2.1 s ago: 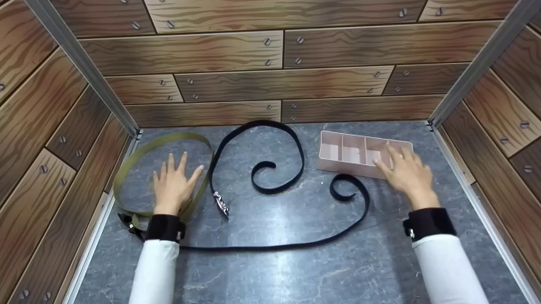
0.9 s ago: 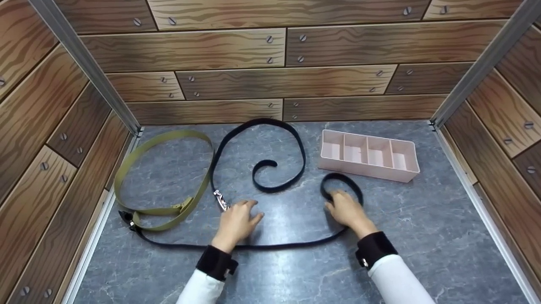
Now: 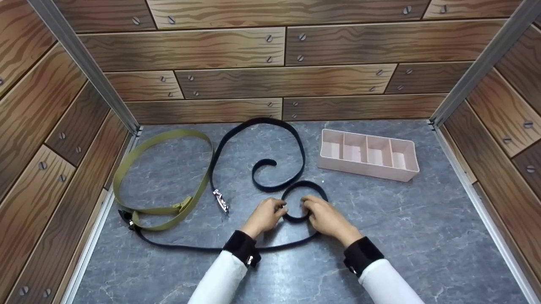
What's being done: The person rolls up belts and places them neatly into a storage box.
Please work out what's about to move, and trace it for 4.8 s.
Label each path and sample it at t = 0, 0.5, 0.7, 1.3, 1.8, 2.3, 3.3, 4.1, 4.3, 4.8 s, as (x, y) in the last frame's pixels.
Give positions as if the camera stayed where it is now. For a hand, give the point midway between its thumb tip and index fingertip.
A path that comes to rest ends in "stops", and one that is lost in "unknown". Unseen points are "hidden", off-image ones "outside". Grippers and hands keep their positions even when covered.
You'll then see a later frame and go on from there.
right hand: (314, 214) (313, 211) (310, 208) (305, 213) (304, 214) (304, 212) (302, 210) stops

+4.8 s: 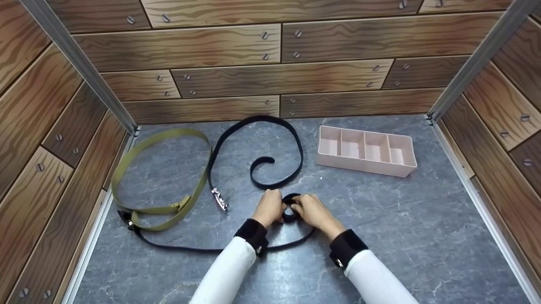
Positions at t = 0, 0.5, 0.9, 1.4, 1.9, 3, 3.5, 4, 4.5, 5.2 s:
black belt with dark buckle: (286, 246) (281, 251) (280, 257) (312, 223) (265, 225) (264, 214) (264, 214) (288, 240) (292, 238) (295, 242)
left hand: (290, 209) (292, 206) (296, 204) (316, 238) (307, 227) (308, 216) (308, 215) (309, 210) (310, 210) (310, 203)
right hand: (299, 205) (304, 198) (304, 198) (323, 194) (320, 202) (316, 204) (321, 210) stops

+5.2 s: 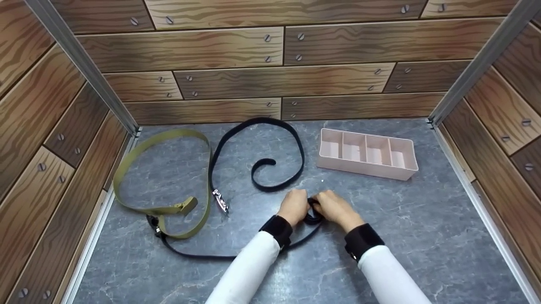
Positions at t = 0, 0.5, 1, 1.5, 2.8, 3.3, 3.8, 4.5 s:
black belt with dark buckle: (296, 244) (296, 242) (298, 242) (298, 239) (308, 249) (308, 249) (308, 253) (309, 243)
left hand: (312, 205) (313, 207) (315, 205) (320, 220) (237, 224) (218, 223) (227, 248) (244, 209)
right hand: (321, 209) (326, 209) (325, 206) (330, 204) (367, 195) stops

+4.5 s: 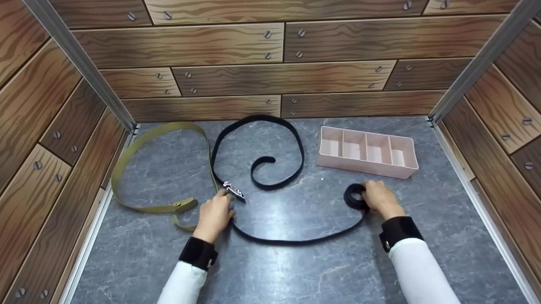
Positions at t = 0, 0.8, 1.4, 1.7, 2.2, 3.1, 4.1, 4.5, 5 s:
black belt with dark buckle: (309, 241) (313, 247) (321, 245) (322, 246) (320, 234) (321, 229) (315, 212) stops
left hand: (244, 207) (301, 203) (316, 199) stops
right hand: (367, 193) (330, 191) (319, 194) (320, 195) (326, 197) (327, 200) (326, 203) (323, 202) (325, 198)

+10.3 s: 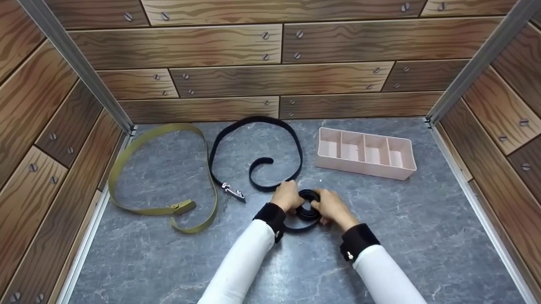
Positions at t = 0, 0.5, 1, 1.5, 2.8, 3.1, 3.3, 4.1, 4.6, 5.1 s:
black belt with dark buckle: (307, 213) (308, 212) (309, 213) (310, 213) (314, 212) (313, 209) (312, 210) (307, 207) (309, 194) (314, 195)
right hand: (317, 199) (319, 198) (318, 198) (322, 199) (323, 198) (325, 200) (324, 201) (321, 197) (323, 191) (327, 191)

